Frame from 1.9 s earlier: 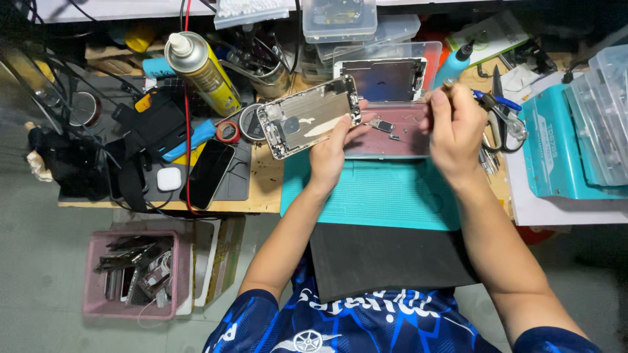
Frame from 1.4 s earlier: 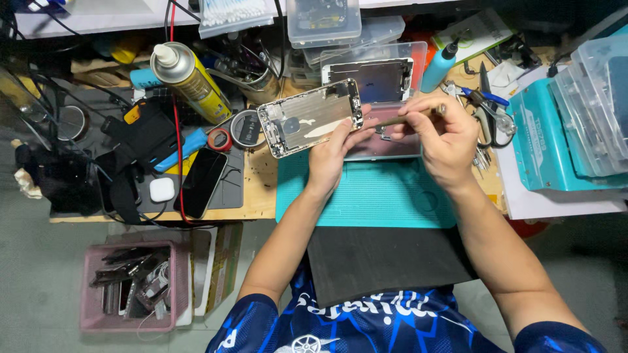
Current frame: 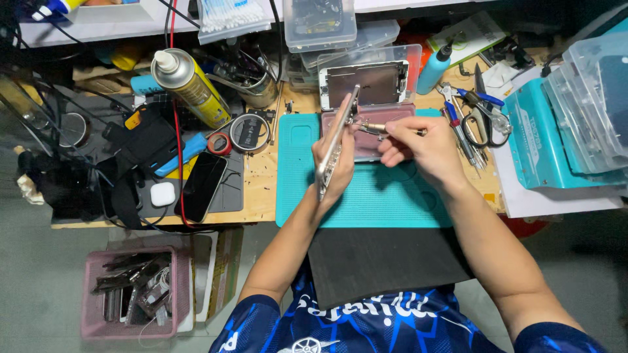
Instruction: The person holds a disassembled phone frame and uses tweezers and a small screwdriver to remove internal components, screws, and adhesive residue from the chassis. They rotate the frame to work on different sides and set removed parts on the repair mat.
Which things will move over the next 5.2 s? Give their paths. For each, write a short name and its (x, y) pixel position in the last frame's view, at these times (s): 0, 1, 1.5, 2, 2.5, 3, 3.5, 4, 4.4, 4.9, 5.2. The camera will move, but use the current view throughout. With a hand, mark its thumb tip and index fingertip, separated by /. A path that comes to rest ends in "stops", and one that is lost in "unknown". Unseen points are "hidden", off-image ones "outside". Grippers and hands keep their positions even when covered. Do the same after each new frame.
silver phone frame: (337, 139) (208, 165) (202, 150) (186, 133) (148, 156) (143, 148) (135, 152) (124, 155) (116, 157) (107, 163) (103, 162)
gold precision screwdriver: (388, 129) (248, 170) (231, 158) (222, 143) (175, 169) (175, 159) (158, 162) (141, 165) (127, 170) (121, 171) (117, 168)
left hand: (347, 127)/(347, 98) (226, 162)/(238, 148) (219, 152)/(233, 141) (208, 138)/(225, 130) (166, 160)/(181, 152) (159, 152)/(172, 142) (148, 154)/(161, 146) (136, 158)/(150, 148) (129, 160)/(143, 151) (116, 163)/(130, 152) (111, 160)/(123, 150)
right hand: (393, 126)/(386, 132) (239, 170)/(244, 158) (223, 160)/(228, 155) (218, 142)/(221, 142) (168, 168)/(171, 165) (169, 159)/(174, 158) (152, 163)/(157, 159) (135, 168)/(141, 161) (121, 171)/(124, 164) (115, 172)/(118, 168) (111, 169)/(115, 163)

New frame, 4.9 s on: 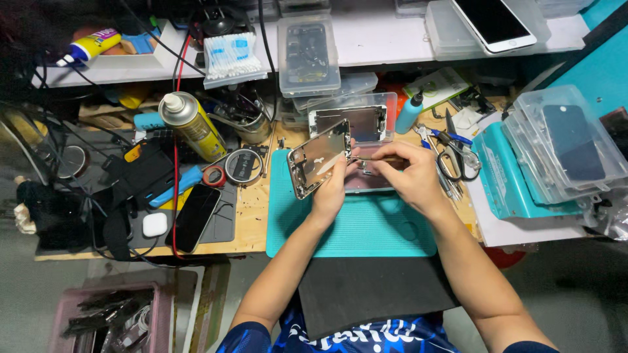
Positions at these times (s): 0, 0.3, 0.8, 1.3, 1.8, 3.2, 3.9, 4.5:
silver phone frame: (320, 159) (313, 157) (270, 133) (269, 139) (287, 141) (372, 138) (318, 142) (318, 181)
gold precision screwdriver: (383, 159) (378, 154) (395, 133) (388, 122) (405, 120) (428, 132) (433, 139) (443, 122)
clear plastic case with phone parts: (357, 143) (357, 143) (357, 143) (357, 143) (357, 143) (357, 143) (379, 133) (387, 134)
left hand: (341, 157)/(352, 143) (337, 152)/(346, 139) (303, 139)/(317, 125) (301, 143)/(318, 128) (315, 146)/(330, 135) (385, 154)/(387, 149) (329, 157)/(322, 142) (305, 195)/(292, 183)
right hand: (374, 161)/(374, 156) (368, 157)/(370, 149) (386, 137)/(390, 130) (382, 123)/(380, 124) (401, 119)/(398, 124) (402, 141)/(408, 136) (417, 147)/(435, 150) (430, 114)/(431, 124)

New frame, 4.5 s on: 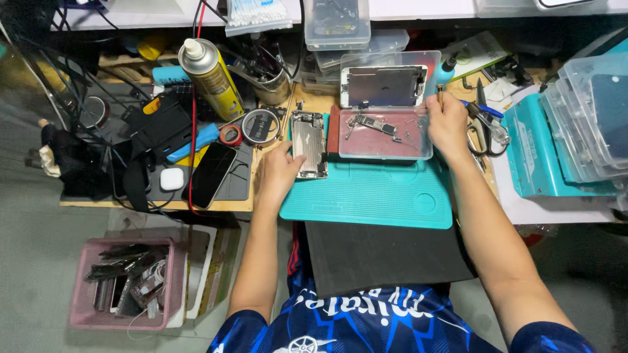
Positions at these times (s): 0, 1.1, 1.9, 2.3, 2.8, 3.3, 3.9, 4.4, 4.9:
silver phone frame: (309, 145) (301, 158) (301, 158) (302, 156) (319, 133) (344, 111) (352, 105) (410, 100) (402, 108)
gold precision screwdriver: (441, 100) (496, 115) (363, 119) (351, 114) (336, 109) (356, 95) (382, 77) hidden hidden
clear plastic case with phone parts: (387, 108) (435, 112) (376, 123) (376, 123) (376, 123) (376, 123) (376, 123) (373, 116) (362, 109)
red rectangular block: (371, 132) (344, 120) (256, 124) (269, 140) (263, 140) (287, 146) (278, 135) stops
left hand: (302, 161)/(292, 149) (335, 157)/(349, 102) (279, 156)/(241, 113) (294, 165)/(252, 128) (289, 160)/(242, 128) (311, 162)/(273, 128) (305, 137)/(262, 109) (343, 127)/(337, 119) (331, 118)/(326, 101)
right hand: (429, 90)/(430, 101) (484, 107)/(476, 118) (364, 124)/(370, 124) (324, 138)/(331, 129) (331, 113)/(341, 112) (364, 84)/(369, 98) (379, 83)/(383, 98) (436, 90)/(436, 102) (428, 104)/(432, 117)

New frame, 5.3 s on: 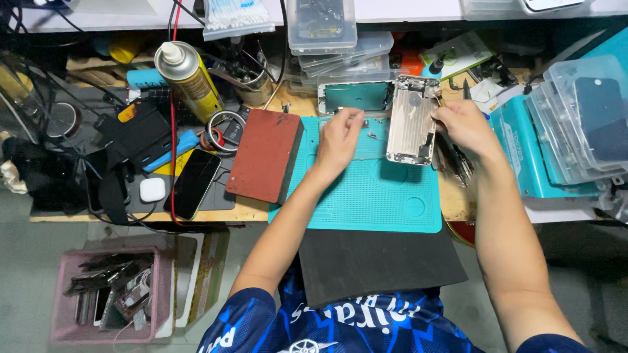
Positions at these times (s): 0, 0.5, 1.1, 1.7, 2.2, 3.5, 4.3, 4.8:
silver phone frame: (412, 121) (361, 118) (347, 115) (369, 118) (370, 119) (318, 96) (360, 91) (361, 91)
gold precision screwdriver: hidden (420, 114) (401, 146) (404, 156) stops
metal tweezers: hidden hidden hidden hidden hidden (397, 90) (394, 92) (388, 104)
left hand: (364, 113)/(361, 109) (360, 125)/(366, 112) (345, 126)/(345, 109) (376, 142)/(378, 138) (372, 140)/(377, 141) (338, 116)/(346, 110) (353, 128)/(362, 115) (355, 121)/(362, 114)
right hand: (431, 111)/(436, 126) (401, 118)/(399, 115) (392, 154)/(406, 154) (436, 135)/(435, 133) (428, 147)/(432, 148) (387, 92)/(390, 87) (390, 94)/(393, 88) (382, 111)/(382, 105)

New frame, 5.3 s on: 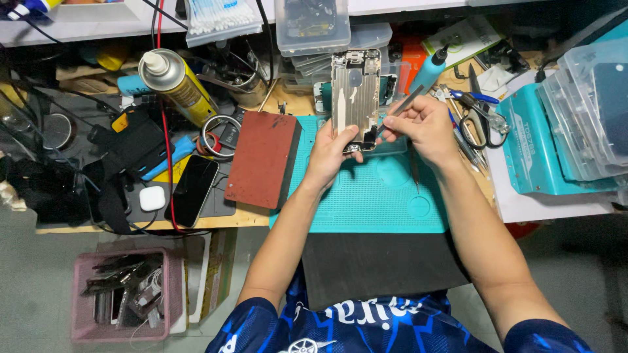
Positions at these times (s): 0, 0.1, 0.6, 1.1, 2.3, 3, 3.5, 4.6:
silver phone frame: (355, 100) (344, 95) (338, 97) (356, 101) (359, 100) (362, 104) (337, 146) (341, 147)
metal tweezers: (400, 108) (404, 108) (411, 109) (427, 113) (419, 118) (435, 113) (409, 138) (376, 142)
small black flex cable: (370, 135) (369, 126) (369, 118) (384, 133) (391, 138) (392, 140) (347, 117) (342, 110)
left hand: (354, 126)/(362, 117) (349, 124)/(357, 113) (348, 123)/(359, 98) (363, 139)/(379, 118) (332, 111)/(379, 99) (343, 116)/(381, 106) (373, 149)/(331, 113) (378, 142)/(331, 115)
right hand: (389, 120)/(393, 116) (395, 111)/(397, 108) (401, 111)/(399, 107) (418, 117)/(421, 114) (397, 127)/(400, 123) (425, 112)/(430, 108) (406, 139)/(404, 136) (392, 156)/(383, 146)

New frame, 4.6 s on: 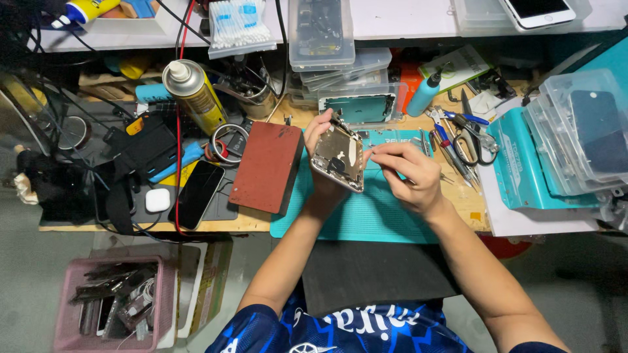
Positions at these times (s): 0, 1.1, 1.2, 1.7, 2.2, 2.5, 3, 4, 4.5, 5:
silver phone frame: (337, 155) (333, 161) (329, 157) (307, 152) (331, 142) (349, 142) (358, 143) (364, 146) (347, 144) (346, 141)
gold precision screwdriver: (408, 179) (408, 179) (408, 179) (408, 179) (408, 179) (408, 179) (408, 179) (408, 179) (408, 179) (418, 135)
metal tweezers: (371, 152) (363, 150) (367, 152) (408, 139) (388, 125) (407, 122) (406, 121) (420, 178) (416, 185) (416, 185)
small black flex cable: (338, 118) (333, 121) (333, 106) (353, 163) hidden hidden hidden hidden hidden hidden
left hand: (373, 152)/(327, 123) (365, 154)/(322, 129) (365, 155)/(322, 126) (342, 159)/(306, 125) (334, 157)/(356, 141) (352, 158)/(376, 145) (360, 160)/(382, 148) (352, 123)/(384, 130) (331, 120)/(365, 125) (333, 120)/(358, 120)
right hand: (386, 166)/(377, 155) (384, 174)/(370, 164) (380, 172)/(370, 164) (411, 134)/(404, 134) (372, 130)/(366, 126) (389, 128)/(383, 125) (385, 129)/(382, 124) (416, 166)/(420, 164) (406, 156)/(417, 156) (416, 127)/(422, 138)

